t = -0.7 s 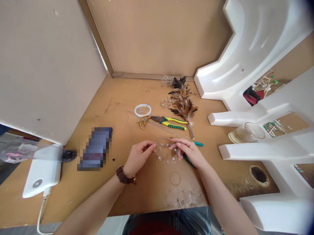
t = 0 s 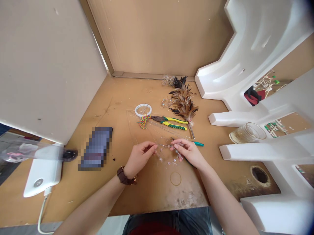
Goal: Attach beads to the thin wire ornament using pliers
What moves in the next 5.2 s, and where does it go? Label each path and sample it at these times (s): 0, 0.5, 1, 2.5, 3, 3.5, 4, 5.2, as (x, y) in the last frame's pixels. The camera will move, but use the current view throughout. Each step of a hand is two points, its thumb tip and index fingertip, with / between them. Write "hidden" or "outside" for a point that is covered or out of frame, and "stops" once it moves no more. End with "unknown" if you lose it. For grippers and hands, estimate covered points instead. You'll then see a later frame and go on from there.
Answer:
thin wire ornament with clear beads: (167, 154) (167, 154) (167, 154) (166, 155) (165, 158) (168, 161) (168, 162) (165, 160)
left hand: (157, 147)/(157, 149) (157, 147)/(157, 149) (157, 147)/(157, 150) (158, 148)/(159, 150) (160, 150)/(161, 152) (162, 154)/(166, 151) (162, 152)/(166, 153) (159, 148)/(162, 150)
right hand: (175, 145)/(171, 145) (175, 145)/(172, 145) (175, 145)/(172, 145) (172, 149)/(168, 146) (170, 150)/(166, 149) (173, 146)/(168, 148) (172, 147)/(168, 150) (172, 151)/(169, 148)

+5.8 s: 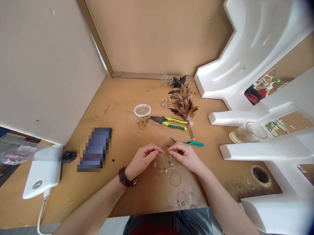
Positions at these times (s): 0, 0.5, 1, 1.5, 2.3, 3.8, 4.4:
thin wire ornament with clear beads: (163, 162) (162, 163) (163, 164) (162, 161) (161, 160) (155, 154) (155, 152)
teal-handled needle-nose pliers: (185, 146) (185, 146) (185, 146) (185, 146) (182, 149) (179, 162) (176, 163)
left hand: (159, 151)/(163, 154) (161, 151)/(162, 154) (161, 152)/(164, 154) (163, 154)/(163, 151) (158, 148)/(161, 151) (151, 148)/(157, 147) (151, 149)/(157, 147)
right hand: (170, 152)/(167, 152) (167, 157)/(168, 159) (167, 159)/(167, 163) (167, 156)/(166, 157) (180, 154)/(179, 147) (185, 170)/(184, 158) (183, 170)/(183, 157)

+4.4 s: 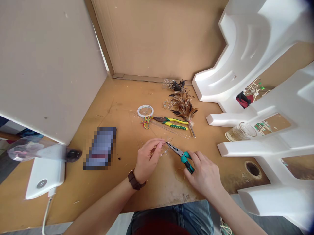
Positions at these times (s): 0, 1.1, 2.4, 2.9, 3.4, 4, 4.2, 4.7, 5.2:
thin wire ornament with clear beads: (164, 148) (164, 151) (165, 150) (164, 151) (165, 152) (168, 156) (170, 156) (167, 155) (167, 154)
teal-handled needle-nose pliers: (184, 157) (182, 157) (183, 156) (182, 156) (186, 158) (189, 151) (188, 152) (180, 152) (186, 148)
left hand: (161, 145)/(166, 144) (161, 143)/(164, 142) (161, 144)/(165, 143) (157, 139)/(162, 141) (159, 140)/(163, 142) (164, 146)/(169, 147) (165, 148)/(170, 148) (163, 143)/(167, 143) (164, 143)/(167, 143)
right hand: (188, 165)/(187, 154) (186, 165)/(186, 153) (186, 164)/(187, 152) (185, 163)/(186, 153) (187, 164)/(186, 152) (189, 163)/(178, 154) (188, 165)/(180, 155) (177, 160)/(175, 154) (181, 154)/(181, 150)

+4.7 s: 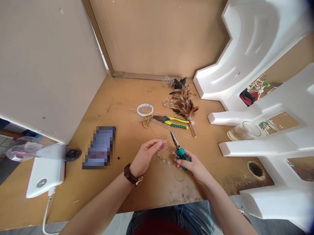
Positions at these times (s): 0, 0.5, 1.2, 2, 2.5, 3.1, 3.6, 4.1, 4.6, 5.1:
teal-handled needle-nose pliers: (180, 152) (186, 148) (194, 154) (187, 150) (186, 144) stops
left hand: (162, 143)/(166, 143) (163, 143)/(166, 143) (162, 142)/(165, 143) (165, 148)/(170, 150) (163, 144)/(166, 145) (160, 143)/(164, 144) (164, 150)/(170, 147) (163, 149)/(168, 146) (164, 151)/(167, 150) (165, 152)/(168, 152)
right hand: (177, 160)/(175, 154) (181, 154)/(181, 150) (198, 160)/(196, 148) (189, 155)/(190, 148) (175, 151)/(173, 147) (170, 147)/(168, 150) (173, 148)/(169, 147) (172, 150)/(169, 150) stops

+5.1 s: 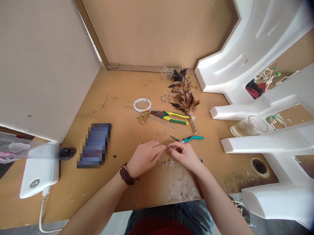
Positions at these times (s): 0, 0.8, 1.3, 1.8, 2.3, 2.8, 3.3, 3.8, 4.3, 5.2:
thin wire ornament with clear beads: (166, 156) (168, 158) (168, 159) (170, 161) (169, 162) (166, 153) (166, 158) (165, 166) (162, 158) (160, 165)
teal-handled needle-nose pliers: (185, 142) (185, 142) (185, 142) (185, 142) (185, 142) (185, 142) (183, 144) (184, 144) (197, 147) (197, 156)
left hand: (162, 151)/(166, 151) (164, 150)/(166, 152) (163, 150)/(165, 152) (165, 152)/(165, 154) (165, 152)/(165, 154) (163, 147)/(165, 152) (158, 142)/(162, 149) (157, 145)/(159, 153) (157, 142)/(160, 149) (160, 148)/(161, 157)
right hand: (171, 150)/(166, 150) (170, 153)/(169, 152) (170, 154)/(170, 153) (170, 154)/(171, 154) (170, 154)/(170, 154) (170, 152)/(169, 151) (185, 152)/(183, 141) (185, 157)/(190, 138) (202, 155)/(196, 148) (211, 165)/(199, 160)

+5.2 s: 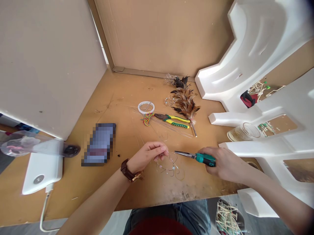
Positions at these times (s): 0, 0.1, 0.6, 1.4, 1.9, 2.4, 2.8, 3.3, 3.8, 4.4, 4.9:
thin wire ornament with clear beads: (167, 163) (166, 158) (167, 158) (167, 159) (167, 157) (169, 157) (168, 157) (168, 152) (170, 156) (167, 143) (168, 144)
teal-handled needle-nose pliers: (199, 157) (201, 157) (196, 160) (196, 162) (195, 162) (196, 164) (195, 163) (194, 150) (188, 144) (194, 145) (194, 145)
left hand: (167, 147)/(167, 157) (166, 145)/(167, 154) (167, 149)/(170, 156) (167, 148)/(169, 156) (166, 148)/(169, 155) (164, 147)/(167, 155) (164, 147)/(167, 155) (160, 139)/(164, 144) (164, 142)/(169, 143) (158, 135)/(162, 132) (160, 136)/(162, 137)
right hand: (211, 165)/(201, 160) (213, 165)/(202, 157) (206, 168)/(199, 156) (205, 169)/(198, 159) (204, 170)/(199, 162) (207, 173)/(203, 162) (206, 171)/(201, 161) (197, 154)/(199, 149) (188, 147)/(188, 140) (176, 140)/(172, 139) (178, 141)/(173, 139)

